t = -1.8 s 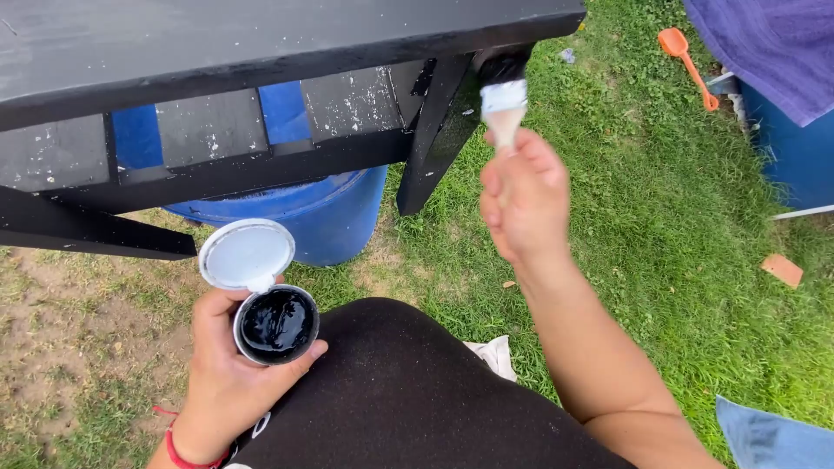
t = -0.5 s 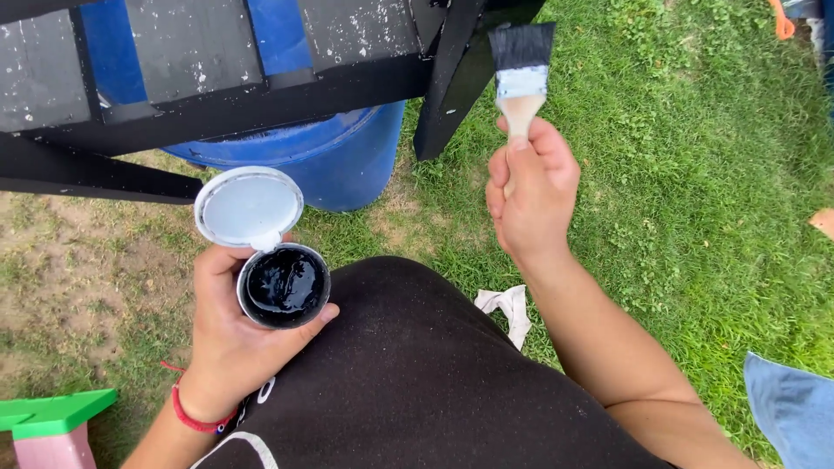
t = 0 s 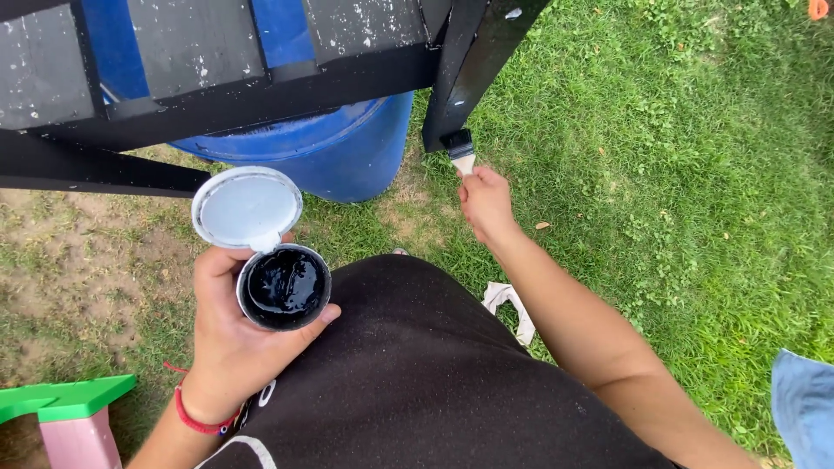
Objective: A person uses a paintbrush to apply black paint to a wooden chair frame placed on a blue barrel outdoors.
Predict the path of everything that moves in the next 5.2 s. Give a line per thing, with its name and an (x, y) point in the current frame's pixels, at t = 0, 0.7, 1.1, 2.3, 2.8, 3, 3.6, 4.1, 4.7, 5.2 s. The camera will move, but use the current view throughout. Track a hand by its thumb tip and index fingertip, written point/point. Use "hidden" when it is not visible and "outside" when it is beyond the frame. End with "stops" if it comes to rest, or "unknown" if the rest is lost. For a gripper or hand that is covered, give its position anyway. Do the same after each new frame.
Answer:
paintbrush with wooden handle: (464, 162) (467, 134) (479, 148) (460, 165) (509, 75) (468, 147) (503, 107) (521, 131) (504, 102) (493, 64)
right hand: (467, 176)/(455, 176) (469, 149)/(454, 156) (481, 167)/(473, 178) (462, 180)/(448, 181) (509, 105)/(485, 106) (469, 164)/(455, 172) (508, 128)/(484, 133) (527, 153)/(529, 173) (507, 127)/(481, 138) (486, 119)/(457, 120)

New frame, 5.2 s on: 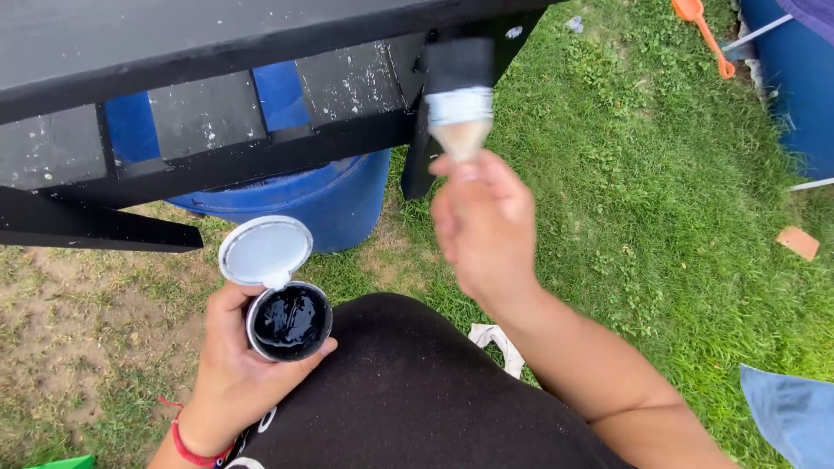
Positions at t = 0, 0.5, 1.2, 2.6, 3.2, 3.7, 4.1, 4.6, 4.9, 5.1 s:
paintbrush with wooden handle: (460, 128) (507, 136) (428, 197) (424, 225) (424, 211) (426, 227) (421, 220) (425, 208) (468, 208) (454, 235)
black paint jar with white flip lid: (288, 315) (281, 308) (275, 328) (294, 334) (295, 339) (290, 342) (287, 346) (292, 342) (301, 318) (310, 305)
left hand: (325, 352)/(258, 284) (317, 344)/(254, 280) (315, 363)/(249, 301) (331, 365)/(268, 303) (332, 367)/(269, 308) (329, 369)/(265, 312) (327, 373)/(261, 317) (330, 371)/(265, 314) (338, 346)/(279, 291) (343, 329)/(285, 280)
right hand: (458, 169)/(434, 170) (507, 163)/(479, 172) (431, 209)/(419, 214) (429, 236)/(421, 242) (424, 223)/(419, 228) (424, 246)/(421, 256) (423, 229)/(416, 234) (426, 218)/(418, 223) (462, 221)/(452, 232) (471, 255)/(472, 231)

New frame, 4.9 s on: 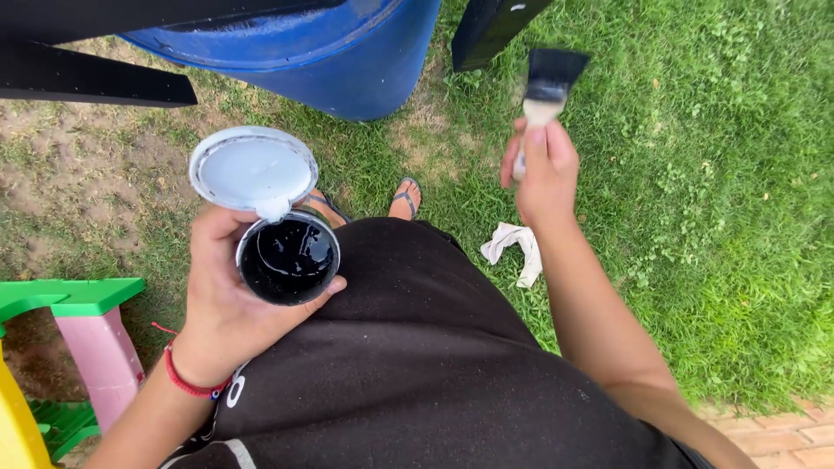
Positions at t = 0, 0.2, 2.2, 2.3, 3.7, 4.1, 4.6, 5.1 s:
paintbrush with wooden handle: (543, 107) (516, 149) (574, 336) (564, 337) (479, 308) (515, 156) (477, 115) (479, 142)
black paint jar with white flip lid: (287, 253) (299, 235) (314, 298) (320, 283) (302, 256) (284, 221) (274, 230) (257, 229)
left hand: (335, 289)/(254, 215) (344, 268)/(263, 197) (314, 343)/(281, 243) (344, 305)/(268, 247) (353, 280)/(245, 232) (333, 248)/(219, 186) (316, 258)/(218, 204) (302, 257)/(196, 205)
right hand: (530, 126)/(512, 140) (533, 182)/(543, 147) (610, 380)/(634, 404) (616, 373)/(613, 414) (582, 388)/(614, 324) (543, 199)/(553, 180) (479, 146)/(478, 132) (481, 168)/(476, 157)

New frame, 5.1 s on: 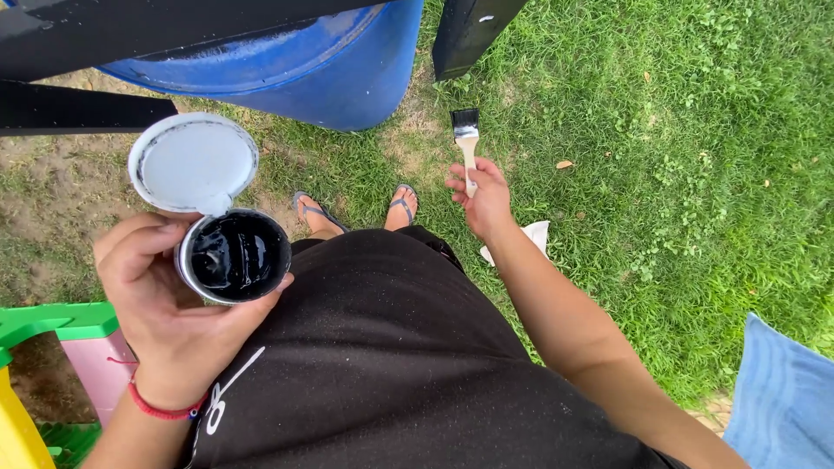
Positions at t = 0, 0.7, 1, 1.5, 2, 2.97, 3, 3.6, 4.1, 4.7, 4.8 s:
paintbrush with wooden handle: (467, 145) (463, 109) (477, 94) (459, 99) (456, 101) (460, 113) (459, 120) (462, 114) (501, 91) (458, 110) (468, 86)
black paint jar with white flip lid: (235, 251) (231, 262) (229, 260) (233, 267) (233, 273) (226, 263) (225, 260) (239, 258) (240, 264) (251, 265) (247, 266)
left hand: (283, 276)/(168, 232) (281, 283)/(171, 245) (280, 283)/(167, 243) (281, 287)/(194, 234) (279, 291)/(191, 244) (274, 281)/(186, 231) (273, 282)/(185, 231) (280, 276)/(205, 232) (283, 278)/(207, 239) (291, 284)/(220, 239) (290, 286)/(217, 241)
right hand: (470, 170)/(464, 160) (465, 130)/(456, 119) (476, 124)/(467, 107) (461, 117)/(450, 118) (458, 120)/(450, 110) (464, 130)/(450, 126) (464, 138)/(451, 134) (464, 132)/(455, 139) (496, 124)/(482, 110) (463, 127)/(450, 127) (474, 105)/(459, 98)

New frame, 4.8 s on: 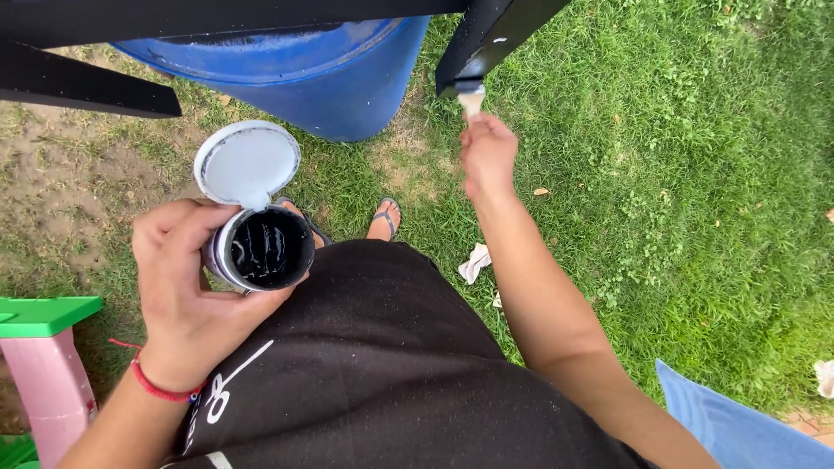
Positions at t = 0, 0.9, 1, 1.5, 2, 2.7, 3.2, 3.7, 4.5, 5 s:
paintbrush with wooden handle: (470, 103) (460, 136) (454, 133) (660, 62) (460, 110) (501, 176) (397, 291) outside outside outside
black paint jar with white flip lid: (261, 244) (257, 235) (257, 232) (264, 221) (235, 247) (222, 244) (34, 258) outside outside outside
left hand: (300, 267)/(235, 216) (289, 266)/(229, 203) (289, 262)/(229, 200) (297, 248)/(239, 184) (269, 269)/(199, 214) (258, 292)/(202, 204) (91, 315)/(23, 215) outside outside outside
right hand: (475, 120)/(461, 114) (467, 158)/(462, 155) (459, 148)/(449, 158) (630, 125)/(618, 102) (458, 131)/(450, 133) (487, 211)/(498, 184) (406, 302)/(395, 293) outside outside outside

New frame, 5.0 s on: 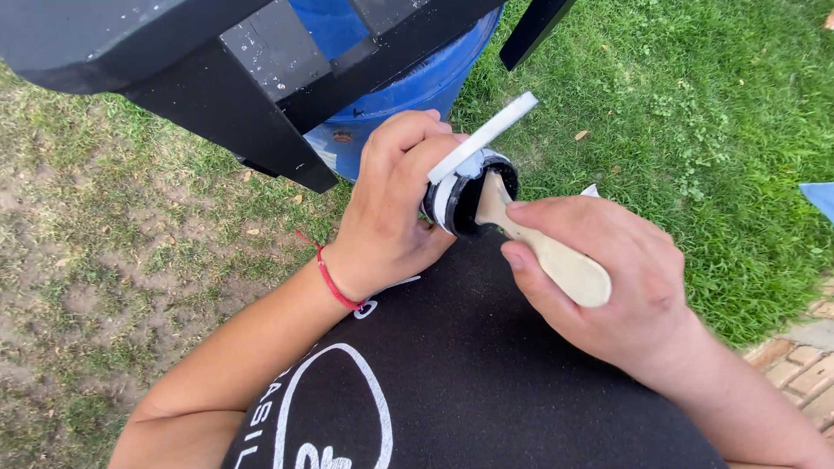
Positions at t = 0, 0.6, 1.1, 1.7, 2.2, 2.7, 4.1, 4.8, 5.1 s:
paintbrush with wooden handle: (524, 234) (585, 211) (648, 93) outside outside outside outside (544, 15) (531, 36)
black paint jar with white flip lid: (469, 193) (452, 170) (448, 145) (453, 124) (456, 128) (411, 147) (412, 146) (406, 154) (403, 160)
left hand: (476, 191)/(461, 143) (472, 193)/(442, 115) (473, 176)/(441, 95) (482, 145)/(435, 91) (489, 142)/(440, 91) (446, 158)/(414, 127) (448, 156)/(410, 123) (440, 163)/(400, 123) (438, 168)/(398, 140)
right hand: (509, 248)/(516, 215) (635, 248)/(668, 226) (685, 156)/(681, 133) (633, 15)/(609, 8) outside outside/(574, 12) outside (523, 35)/(513, 53) (516, 50)/(504, 62)

